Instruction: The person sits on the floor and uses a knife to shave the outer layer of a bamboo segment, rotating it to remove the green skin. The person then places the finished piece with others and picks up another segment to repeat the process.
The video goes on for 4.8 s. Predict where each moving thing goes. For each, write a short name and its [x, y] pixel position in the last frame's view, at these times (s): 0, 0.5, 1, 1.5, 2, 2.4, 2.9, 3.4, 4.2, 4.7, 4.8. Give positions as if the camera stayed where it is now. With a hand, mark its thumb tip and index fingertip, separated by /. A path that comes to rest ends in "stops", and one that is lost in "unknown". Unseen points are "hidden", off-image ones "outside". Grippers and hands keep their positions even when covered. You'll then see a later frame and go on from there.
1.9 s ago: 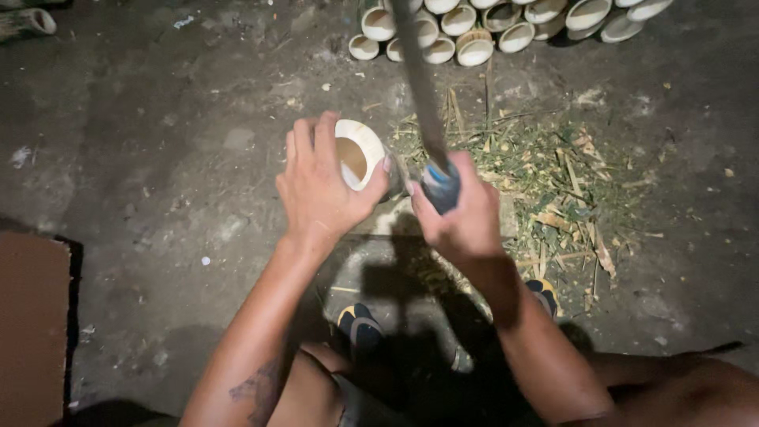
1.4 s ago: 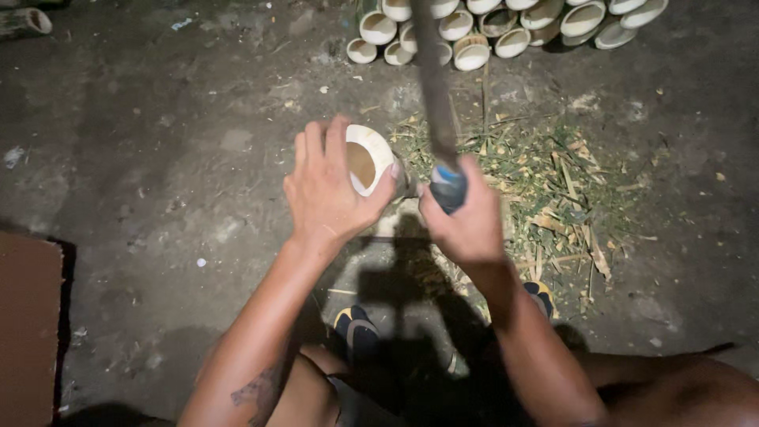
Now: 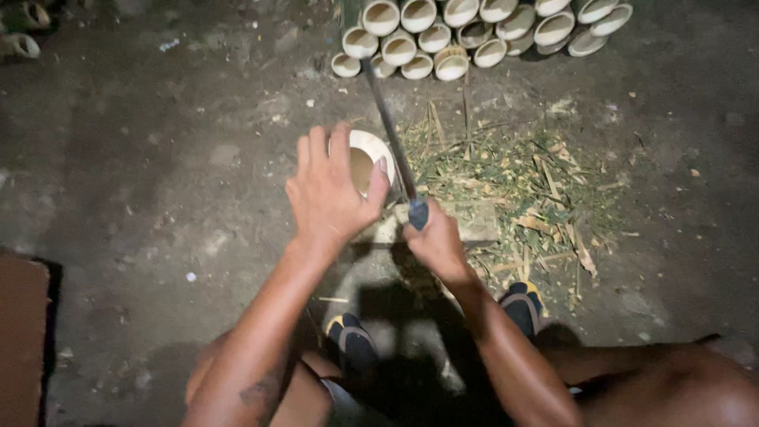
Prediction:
green bamboo segment: [371, 164] [371, 159] [365, 160] [364, 160] [362, 157] [355, 160] [356, 173] [350, 173] [349, 172] [352, 178] [351, 179]
long knife with blue-black handle: [395, 148] [399, 134] [400, 128] [405, 119] [411, 119] [384, 147] [402, 187] [411, 197] [427, 206] [411, 206] [421, 218]
left hand: [381, 161]/[344, 121] [379, 163]/[345, 120] [373, 161]/[341, 118] [371, 165]/[336, 123] [368, 162]/[332, 121] [362, 160]/[329, 122] [346, 155]/[292, 123] [331, 148]/[283, 118] [327, 141]/[274, 116] [333, 137]/[279, 115] [334, 140]/[283, 118]
right hand: [411, 218]/[412, 202] [414, 210]/[420, 198] [419, 210]/[423, 196] [417, 216]/[422, 203] [417, 212]/[426, 200] [409, 219]/[413, 208] [423, 235]/[427, 215] [435, 240]/[442, 228] [436, 249]/[445, 249] [432, 248]/[439, 246] [439, 254]/[450, 248]

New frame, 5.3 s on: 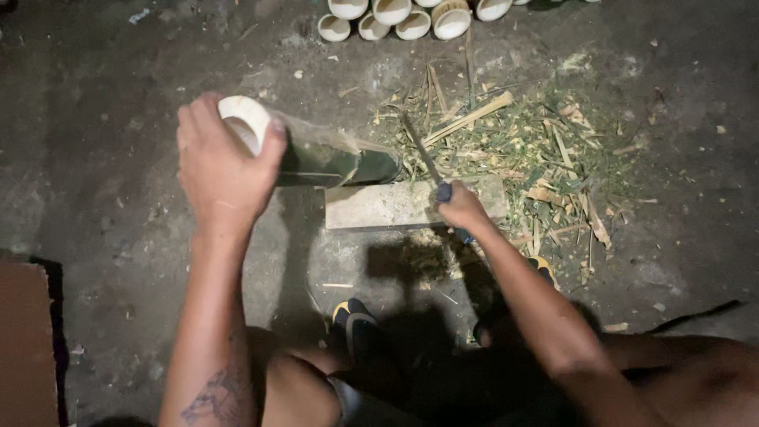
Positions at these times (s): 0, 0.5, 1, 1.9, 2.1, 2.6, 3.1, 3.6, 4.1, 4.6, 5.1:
green bamboo segment: [308, 152] [327, 156] [319, 164] [315, 166] [317, 161] [314, 164] [314, 143] [268, 139] [286, 112] [266, 106] [269, 122]
long knife with blue-black handle: [427, 160] [372, 178] [363, 178] [378, 165] [372, 180] [406, 190] [404, 207] [440, 231] [437, 219] [426, 208] [433, 220]
left hand: [280, 127]/[217, 103] [292, 140]/[250, 131] [289, 153]/[246, 136] [280, 142]/[238, 128] [282, 143]/[239, 128] [273, 131]/[230, 120] [248, 99]/[175, 97] [308, 135]/[239, 147] [316, 144]/[277, 115] [296, 147]/[267, 112] [276, 157]/[274, 129]
right hand: [435, 211]/[443, 200] [379, 221]/[387, 209] [369, 213]/[376, 203] [390, 220]/[397, 209] [392, 221]/[399, 207] [409, 234]/[417, 226] [406, 247]/[414, 244] [422, 266]/[428, 277] [423, 255]/[429, 252] [425, 264]/[432, 253] [431, 240]/[424, 244]

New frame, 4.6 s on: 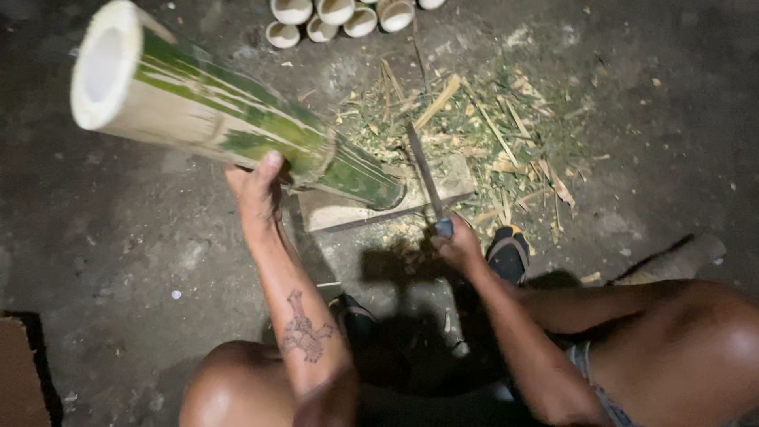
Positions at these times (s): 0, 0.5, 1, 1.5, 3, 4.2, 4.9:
green bamboo segment: [237, 119] [248, 130] [238, 127] [238, 127] [254, 129] [279, 103] [269, 101]
long knife with blue-black handle: [428, 184] [436, 197] [431, 197] [421, 197] [433, 202] [404, 153] [430, 119]
left hand: [276, 156]/[241, 122] [261, 166]/[256, 135] [260, 163]/[252, 136] [271, 167]/[255, 143] [279, 165]/[262, 137] [327, 140]/[287, 110] [321, 142]/[284, 112]
right hand: [435, 241]/[441, 229] [437, 218]/[430, 223] [430, 221]/[424, 227] [418, 232]/[418, 231] [436, 225]/[431, 230] [415, 202]/[420, 194] [434, 198]/[438, 193]

